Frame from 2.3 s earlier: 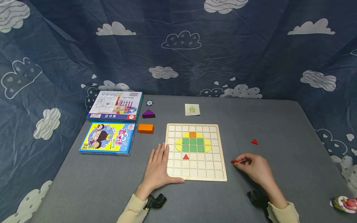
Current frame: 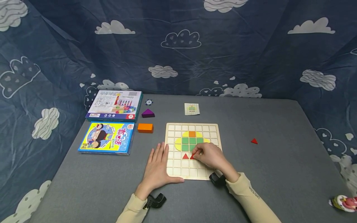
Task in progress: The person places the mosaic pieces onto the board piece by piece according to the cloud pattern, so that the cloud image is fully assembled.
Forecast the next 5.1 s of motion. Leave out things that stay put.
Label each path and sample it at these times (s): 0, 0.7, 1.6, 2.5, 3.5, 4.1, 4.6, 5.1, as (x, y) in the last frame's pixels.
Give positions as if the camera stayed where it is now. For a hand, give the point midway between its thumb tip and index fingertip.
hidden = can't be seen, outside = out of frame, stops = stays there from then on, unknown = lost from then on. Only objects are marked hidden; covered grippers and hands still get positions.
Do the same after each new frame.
red triangle mosaic piece: (254, 141) (254, 141) (254, 141) hidden (255, 141) (255, 142) (254, 143) (245, 145)
right hand: (198, 155) (198, 155) (203, 154) (246, 134) (258, 138) (258, 139) (258, 141) (249, 144)

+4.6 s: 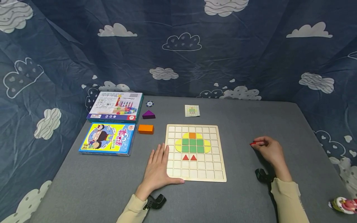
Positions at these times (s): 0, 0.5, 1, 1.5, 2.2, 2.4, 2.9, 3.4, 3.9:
red triangle mosaic piece: (254, 144) (244, 147) (224, 150) (209, 156) (202, 157) stops
right hand: (258, 142) (248, 145) (228, 151) (214, 156) (206, 157) stops

